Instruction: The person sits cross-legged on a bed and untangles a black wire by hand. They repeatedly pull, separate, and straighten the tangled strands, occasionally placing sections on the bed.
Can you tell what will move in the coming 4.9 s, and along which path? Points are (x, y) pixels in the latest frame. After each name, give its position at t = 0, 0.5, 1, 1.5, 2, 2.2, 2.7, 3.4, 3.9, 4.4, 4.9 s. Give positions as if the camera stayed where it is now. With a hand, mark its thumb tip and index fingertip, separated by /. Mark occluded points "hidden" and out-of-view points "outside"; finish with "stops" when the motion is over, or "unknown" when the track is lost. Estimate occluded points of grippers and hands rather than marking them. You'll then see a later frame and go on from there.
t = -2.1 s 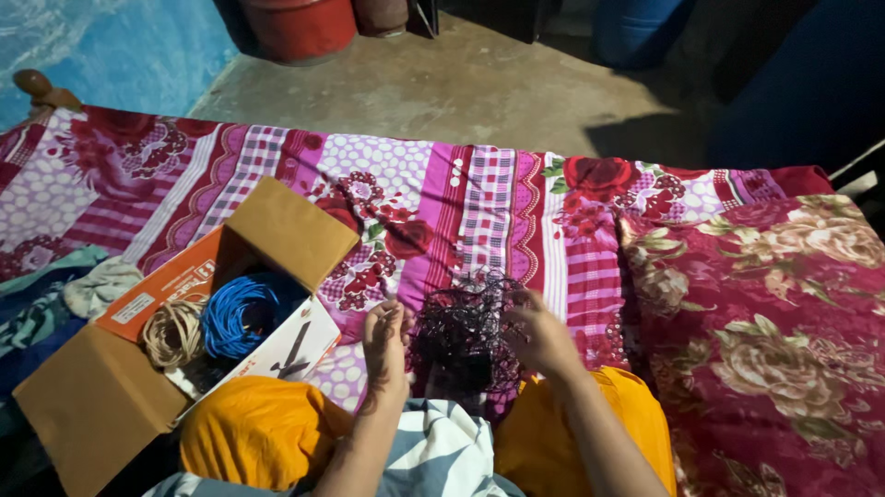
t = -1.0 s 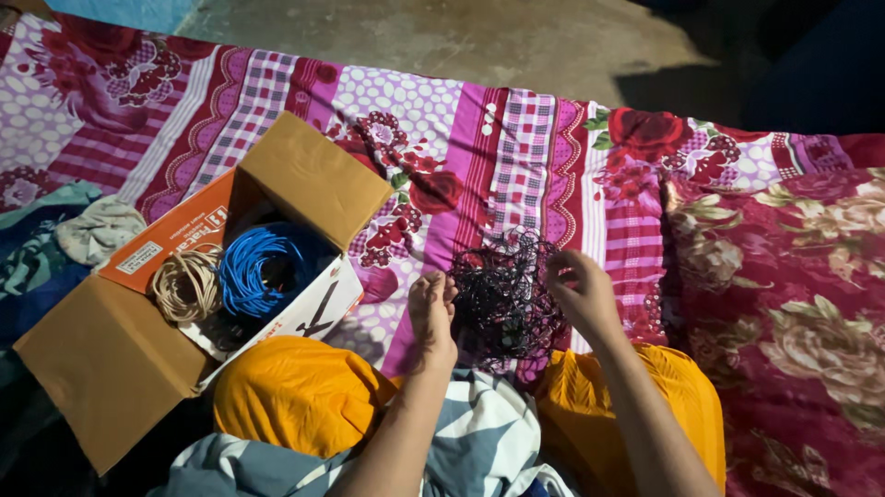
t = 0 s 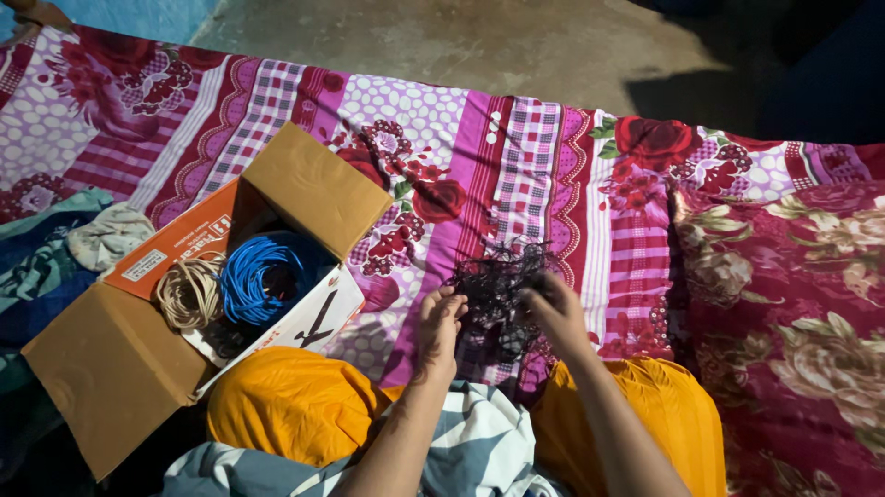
tangled black wire with power adapter: (503, 295) (528, 274) (532, 281) (534, 277) (534, 271) (533, 274) (535, 281) (542, 285) (516, 301) (519, 302) (503, 316)
left hand: (457, 298)/(452, 290) (454, 298)/(449, 289) (452, 298)/(447, 291) (452, 297)/(447, 292) (455, 298)/(450, 290) (461, 293)/(460, 283) (493, 308)/(486, 296) (386, 271)/(423, 255) (279, 273)/(301, 242) (307, 263)/(349, 231) (384, 254)/(380, 255)
right hand: (526, 291)/(524, 280) (568, 285)/(597, 241) (513, 356)/(512, 344) (508, 348)/(509, 310) (594, 269)/(576, 262) (614, 272)/(581, 260) (535, 295)/(512, 283) (480, 345)/(484, 306) (577, 261)/(601, 245) (726, 138)/(692, 148) (574, 157)/(616, 62)

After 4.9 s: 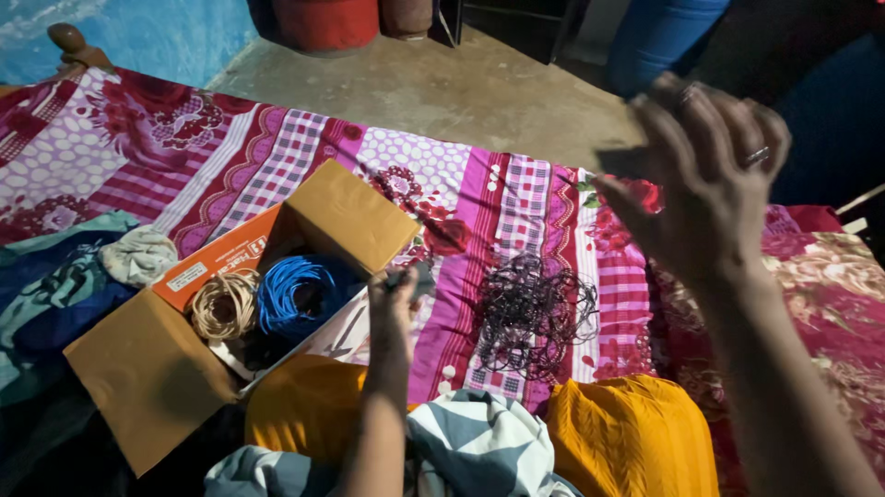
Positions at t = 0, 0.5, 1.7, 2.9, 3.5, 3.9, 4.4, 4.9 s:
tangled black wire with power adapter: (532, 315) (515, 326) (522, 315) (510, 326) (529, 320) (535, 322) (519, 331) (523, 324)
left hand: (413, 268)/(405, 270) (473, 287)/(461, 252) (303, 261)/(331, 273) (383, 267)/(391, 271) (348, 265)/(360, 271) (377, 262)/(384, 266) (481, 299)/(475, 256) (402, 269)/(408, 276)
right hand: (604, 179)/(644, 111) (491, 268)/(461, 221) (605, 238)/(611, 232) (521, 299)/(535, 296) (631, 272)/(635, 272) (750, 163)/(758, 157) (500, 285)/(501, 265) (542, 279)/(552, 255)

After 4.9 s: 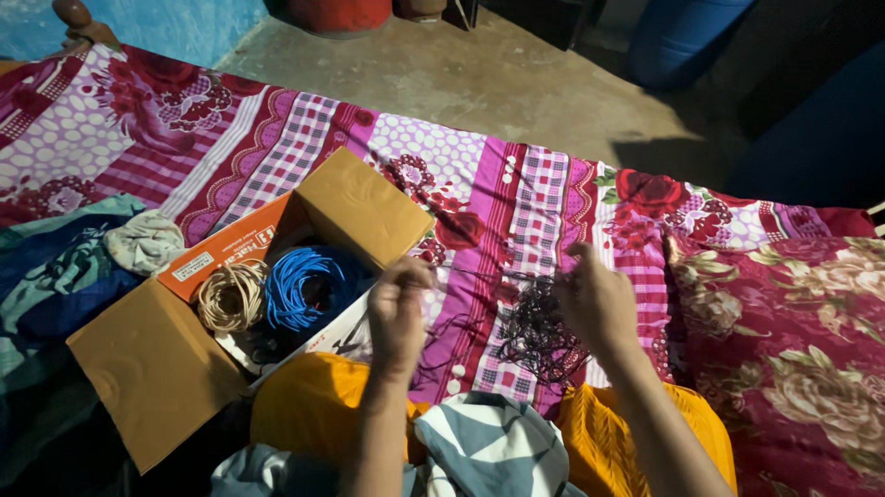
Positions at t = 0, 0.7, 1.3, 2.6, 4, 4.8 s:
tangled black wire with power adapter: (539, 329) (553, 323) (573, 324) (608, 332) (663, 347) (651, 334)
left hand: (416, 268)/(422, 275) (324, 262)/(344, 276) (328, 266)/(335, 272) (427, 267)/(446, 292) (267, 281)/(290, 288) (367, 260)/(376, 269)
right hand: (559, 281)/(571, 256) (748, 273)/(746, 281) (834, 252)/(865, 258) (554, 335)/(552, 328) (874, 337)/(848, 343) (774, 280)/(754, 288)

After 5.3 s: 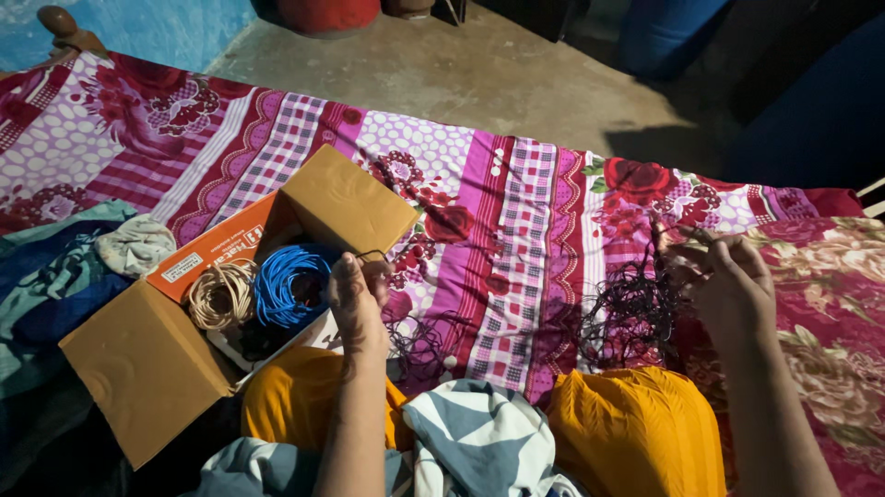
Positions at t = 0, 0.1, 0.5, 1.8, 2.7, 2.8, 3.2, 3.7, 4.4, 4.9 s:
tangled black wire with power adapter: (629, 312) (630, 311) (630, 319) (510, 321) (566, 301) (548, 300) (556, 300) (573, 289) (624, 281) (627, 274)
left hand: (345, 255)/(366, 265) (336, 256)/(359, 261) (321, 262)/(325, 263) (489, 272)/(480, 286) (408, 234)/(404, 238) (393, 233)/(395, 239) (406, 251)/(409, 253) (374, 252)/(379, 248) (413, 252)/(416, 252) (410, 252)/(413, 251)
right hand: (721, 244)/(716, 249) (726, 240)/(725, 247) (787, 250)/(786, 255) (543, 270)/(545, 259) (678, 278)/(668, 256) (681, 287)/(686, 269) (526, 306)/(525, 276) (639, 265)/(647, 252) (708, 219)/(701, 217) (680, 212)/(672, 212)

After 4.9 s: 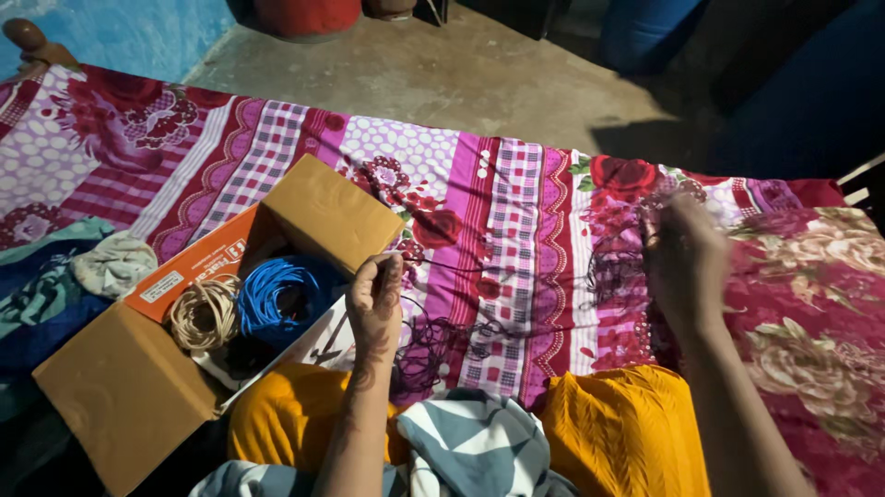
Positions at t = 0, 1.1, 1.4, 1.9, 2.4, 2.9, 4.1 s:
tangled black wire with power adapter: (618, 279) (587, 303) (569, 299) (576, 304) (580, 304) (574, 309) (622, 310)
left hand: (398, 262)/(402, 261) (493, 321)/(499, 289) (485, 302)/(486, 307) (479, 296)/(485, 312) (485, 315)/(484, 312) (474, 314)/(472, 316) (365, 263)/(360, 265)
right hand: (669, 214)/(661, 215) (521, 312)/(518, 289) (538, 321)/(543, 283) (509, 336)/(516, 320) (549, 315)/(541, 312) (609, 297)/(605, 295) (862, 292)/(849, 277)

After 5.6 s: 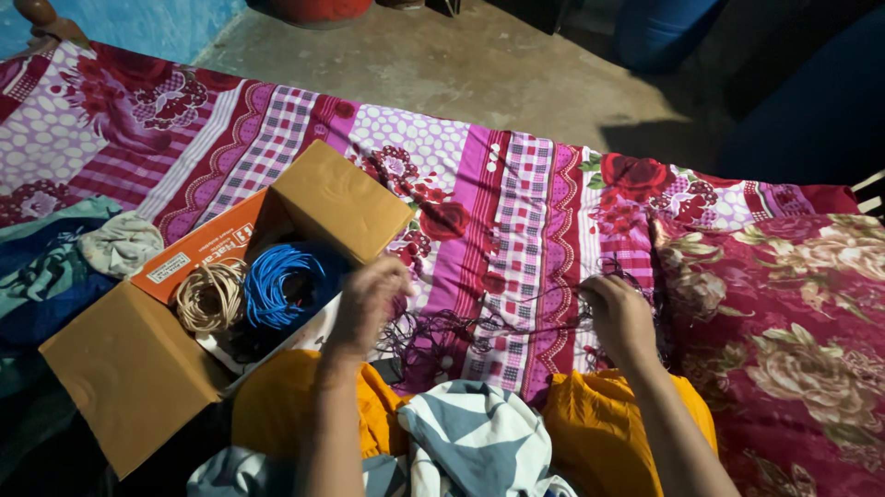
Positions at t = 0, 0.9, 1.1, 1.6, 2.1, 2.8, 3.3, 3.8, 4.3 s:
tangled black wire with power adapter: (588, 311) (597, 309) (600, 310) (605, 312) stops
left hand: (403, 276)/(410, 281) (518, 316)/(515, 315) (520, 317)/(515, 320) (524, 320)/(518, 314) (523, 316)/(514, 314) (533, 326)/(530, 326) (513, 314)/(513, 308) (531, 331)/(530, 328) (510, 309)/(515, 304)
right hand: (584, 291)/(582, 284) (541, 336)/(550, 295) (541, 343)/(550, 301) (559, 317)/(570, 311) (534, 342)/(541, 323) (590, 297)/(591, 305) (575, 316)/(584, 333) (588, 307)/(587, 329) (543, 337)/(564, 299)

